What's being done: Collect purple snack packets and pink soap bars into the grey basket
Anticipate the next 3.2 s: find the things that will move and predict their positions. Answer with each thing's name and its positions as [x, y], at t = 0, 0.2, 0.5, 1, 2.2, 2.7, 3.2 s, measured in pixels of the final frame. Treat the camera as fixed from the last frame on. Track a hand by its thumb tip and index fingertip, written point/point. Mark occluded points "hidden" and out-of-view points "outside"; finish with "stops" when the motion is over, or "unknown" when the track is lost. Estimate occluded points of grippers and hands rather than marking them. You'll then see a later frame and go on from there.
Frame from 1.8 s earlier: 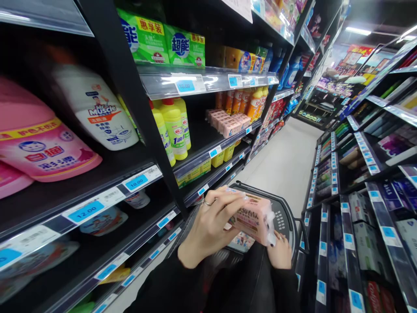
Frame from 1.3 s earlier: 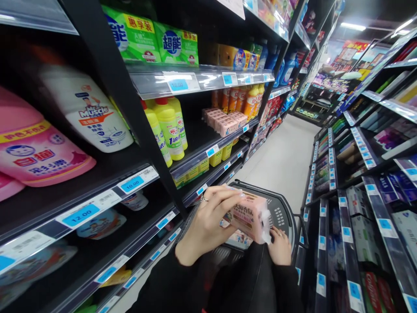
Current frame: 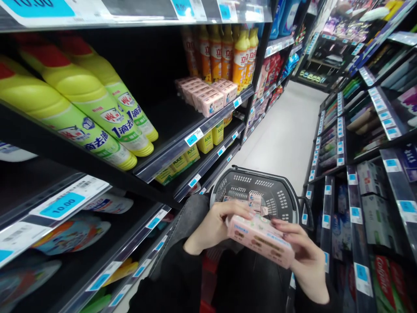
pink wrapped soap bar: [261, 239] hidden [262, 222] [230, 175] [237, 194] stops
left hand: [252, 231]/[253, 222] [250, 236]/[254, 231] [254, 233]/[250, 208] [235, 185]/[232, 188] [220, 178]/[224, 168] stops
right hand: [280, 251]/[285, 241] [284, 260]/[287, 254] [282, 230]/[284, 211] [246, 207]/[240, 194] [236, 197]/[236, 192] [243, 199]/[243, 195] [262, 202]/[265, 205]

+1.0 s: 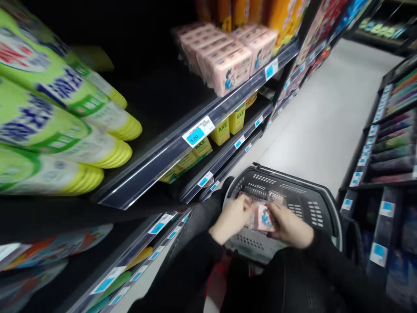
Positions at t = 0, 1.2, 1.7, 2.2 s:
pink wrapped soap bar: [260, 217] [255, 195] stops
left hand: [259, 204]/[254, 204] [236, 177]/[241, 165] stops
right hand: [271, 231]/[263, 210] [252, 193]/[253, 187] [261, 197]/[260, 191] [282, 202]/[285, 206]

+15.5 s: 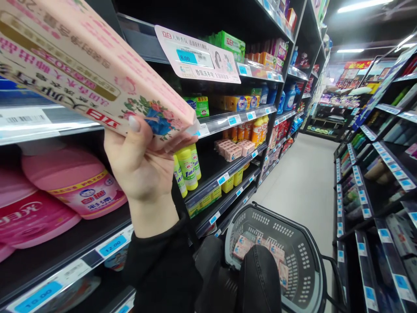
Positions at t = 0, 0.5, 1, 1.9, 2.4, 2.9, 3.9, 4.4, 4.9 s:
pink wrapped soap bar: [91, 74] [84, 80] [224, 193] [250, 246] [269, 226] [260, 241] stops
left hand: [127, 113]/[149, 111] [127, 118]/[143, 112] [224, 208]/[220, 197] [239, 254]/[236, 228] [236, 218]/[231, 212] [233, 227]/[236, 216] [234, 228]/[236, 217] [234, 228]/[236, 215] [236, 225]/[237, 215]

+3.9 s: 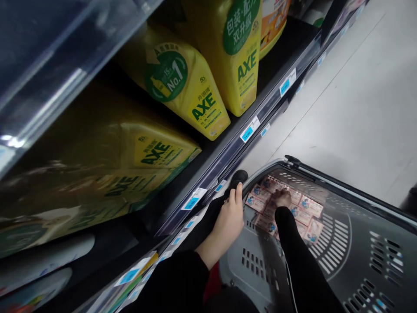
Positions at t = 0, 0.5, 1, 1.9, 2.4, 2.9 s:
left hand: [236, 209]/[239, 184] [235, 208]/[239, 183] [240, 203]/[242, 182] [243, 204]/[245, 181] stops

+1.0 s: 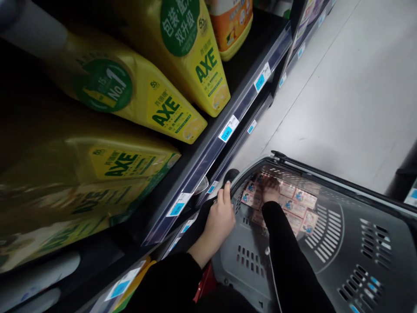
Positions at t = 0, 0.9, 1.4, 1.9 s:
pink wrapped soap bar: [269, 186] [266, 184] [262, 188] [262, 190]
right hand: [264, 185]/[268, 178] [264, 185]/[262, 177] [261, 184]/[259, 174] [259, 184]/[257, 178]

